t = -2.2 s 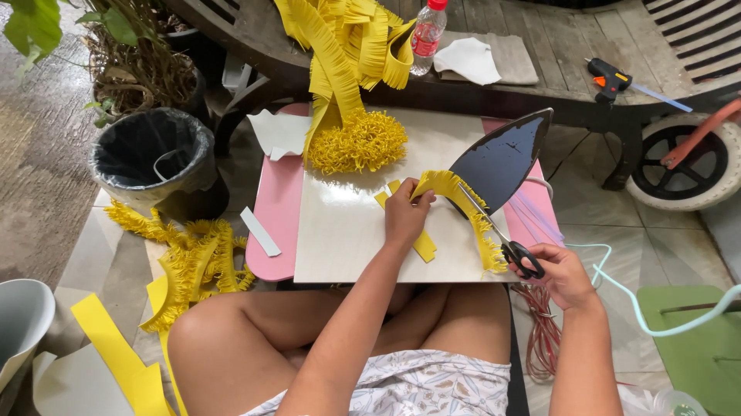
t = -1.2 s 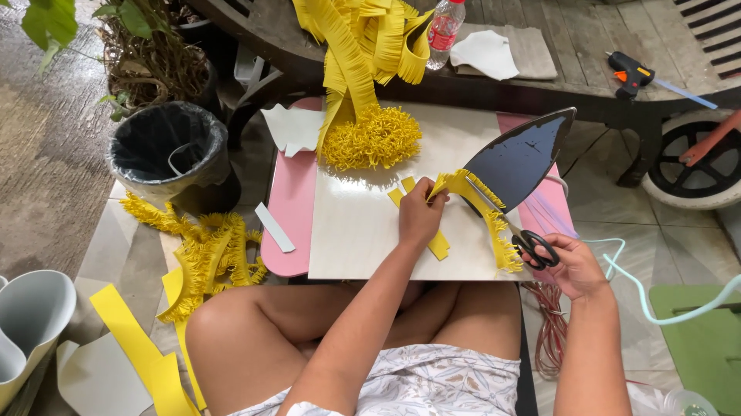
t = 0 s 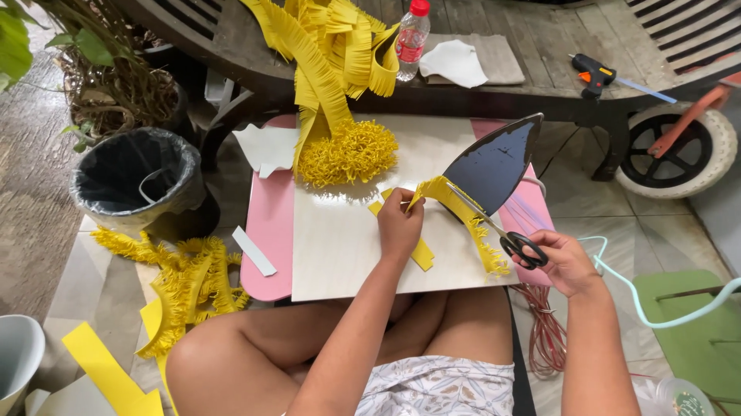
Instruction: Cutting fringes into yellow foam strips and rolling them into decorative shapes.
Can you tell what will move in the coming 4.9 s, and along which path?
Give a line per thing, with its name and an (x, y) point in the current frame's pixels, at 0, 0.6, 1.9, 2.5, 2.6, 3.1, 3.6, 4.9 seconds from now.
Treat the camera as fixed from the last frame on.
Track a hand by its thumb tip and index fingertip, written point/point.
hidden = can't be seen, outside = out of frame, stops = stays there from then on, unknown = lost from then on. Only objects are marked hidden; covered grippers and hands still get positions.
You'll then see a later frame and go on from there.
right hand: (528, 250)/(527, 244) (521, 256)/(521, 249) (524, 247)/(531, 242) (538, 245)/(542, 239) (538, 245)/(541, 240) (538, 241)/(540, 237) (537, 243)/(539, 236) (533, 250)/(531, 244)

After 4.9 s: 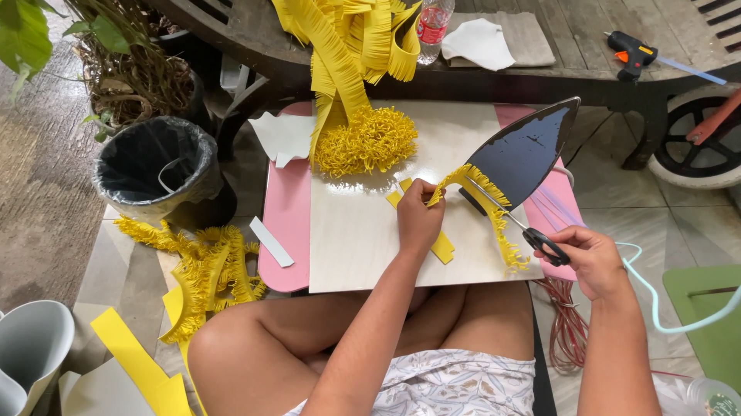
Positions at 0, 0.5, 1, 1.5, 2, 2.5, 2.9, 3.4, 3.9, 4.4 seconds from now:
fringed yellow foam strip: (482, 194) (480, 191) (479, 192) (475, 194) (440, 199) (404, 217) (401, 221) (395, 203) (359, 212) (370, 210)
black-handled scissors: (523, 229) (528, 225) (525, 226) (521, 232) (508, 244) (438, 243) (406, 290) stops
left hand: (443, 197)/(435, 196) (442, 198)/(435, 196) (443, 196)/(438, 195) (443, 193)/(435, 201) (408, 188)/(398, 172) (362, 194)/(362, 187) (369, 205)/(368, 203) (359, 229)/(372, 243) (362, 228)/(363, 244) (383, 228)/(376, 242)
right hand: (554, 247)/(551, 240) (560, 244)/(562, 239) (560, 246)/(563, 241) (553, 250)/(553, 246) (520, 269)/(523, 251) (445, 249)/(445, 237) (450, 229)/(401, 226) (394, 204)/(387, 226) (390, 205)/(379, 233) (396, 211)/(391, 245)

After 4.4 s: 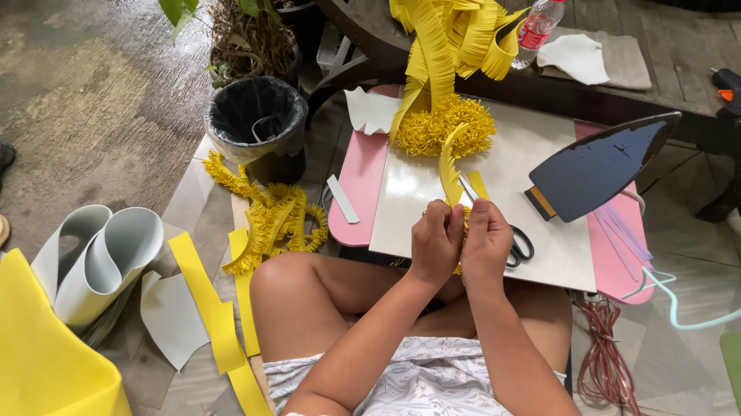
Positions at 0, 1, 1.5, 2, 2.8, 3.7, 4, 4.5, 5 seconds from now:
fringed yellow foam strip: (453, 190) (455, 199) (465, 181) (471, 186) (469, 183) (457, 182) (455, 181) (438, 174) (455, 185)
left hand: (462, 207)/(451, 220) (445, 209)/(443, 211) (456, 201)/(454, 220) (482, 203)/(473, 221) (488, 207)/(468, 216) (469, 203)/(454, 217) (468, 199)/(459, 214) (426, 183)/(431, 204) (429, 190)/(444, 208)
right hand: (477, 195)/(464, 226) (533, 180)/(475, 187) (468, 188)/(467, 213) (453, 199)/(482, 229) (467, 202)/(477, 235) (460, 213)/(478, 238) (439, 222)/(469, 250) (512, 221)/(468, 223) (478, 199)/(480, 217)

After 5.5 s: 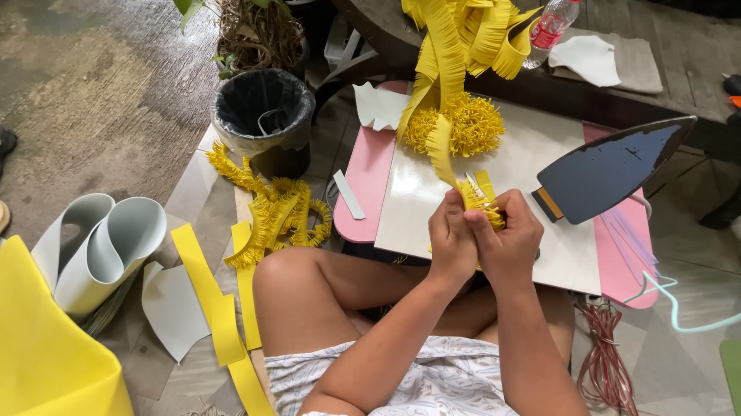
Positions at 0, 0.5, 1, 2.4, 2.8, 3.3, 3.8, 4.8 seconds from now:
fringed yellow foam strip: (469, 194) (468, 190) (478, 197) (455, 209) (440, 212) (453, 208) (461, 203) (479, 205)
left hand: (444, 192)/(473, 213) (451, 193)/(478, 220) (454, 197)/(480, 219) (421, 187)/(450, 220) (416, 193)/(433, 202) (416, 208)/(424, 188) (480, 219)/(478, 223) (498, 235)/(491, 229)
right hand: (461, 214)/(491, 219) (477, 222)/(484, 239) (499, 200)/(499, 227) (512, 209)/(481, 224) (481, 212)/(469, 228) (490, 204)/(495, 228) (499, 206)/(502, 214) (493, 213)/(507, 221)

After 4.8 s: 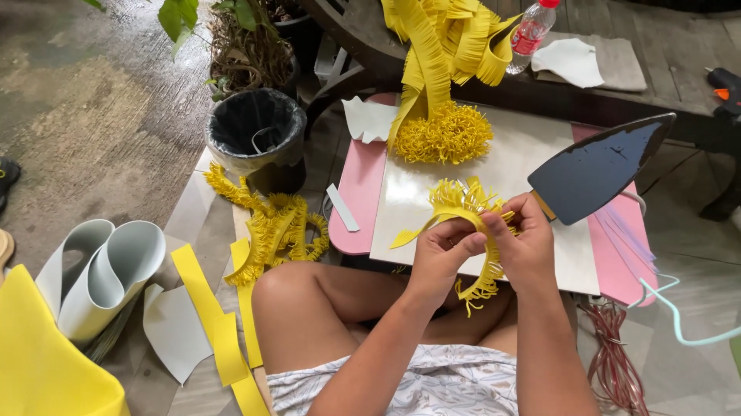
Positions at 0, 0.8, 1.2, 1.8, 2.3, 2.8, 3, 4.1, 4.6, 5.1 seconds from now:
fringed yellow foam strip: (469, 206) (458, 250) (462, 215) (471, 214) (489, 205) (479, 210) (475, 209) (488, 208) (415, 211) (454, 216)
left hand: (489, 234)/(482, 229) (486, 232)/(473, 230) (463, 224)/(469, 231) (496, 231)/(488, 236) (478, 222)/(482, 247) (476, 227)/(467, 253) (464, 216)/(463, 234) (481, 225)/(474, 236) (414, 201)/(420, 194) (421, 213)/(450, 204)
right hand: (483, 212)/(498, 220) (488, 211)/(491, 243) (506, 209)/(500, 241) (579, 268)/(506, 211) (492, 234)/(496, 253) (459, 257)/(474, 273) (510, 246)/(481, 261) (513, 213)/(492, 251) (497, 258)/(465, 246) (482, 246)/(479, 248)

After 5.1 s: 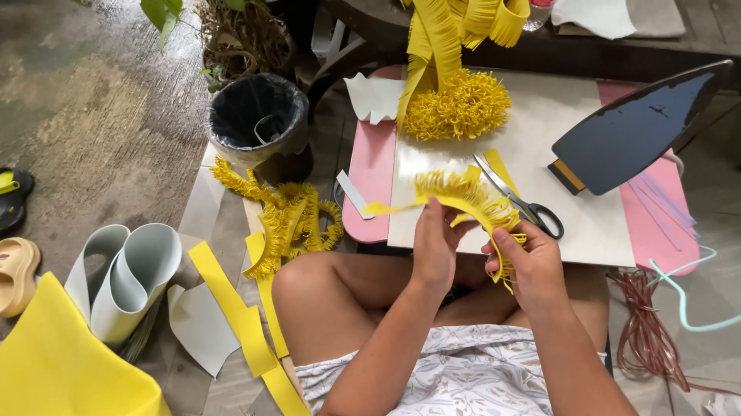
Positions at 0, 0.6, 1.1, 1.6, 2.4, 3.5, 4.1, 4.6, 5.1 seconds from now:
fringed yellow foam strip: (465, 199) (445, 228) (460, 199) (472, 203) (474, 213) (546, 225) (541, 234) (534, 226) (502, 218)
left hand: (430, 199)/(461, 186) (469, 210)/(461, 211) (429, 199)/(454, 195) (496, 222)/(489, 212) (501, 232)/(499, 226) (539, 253)/(536, 241) (529, 238)/(520, 232) (518, 222)/(509, 219) (484, 206)/(487, 204)
right hand: (497, 229)/(495, 231) (488, 235)/(489, 236) (507, 228)/(520, 219) (546, 229)/(522, 210) (511, 247)/(520, 242) (552, 250)/(564, 246) (563, 255)/(579, 231) (535, 249)/(543, 248) (520, 227)/(533, 205)

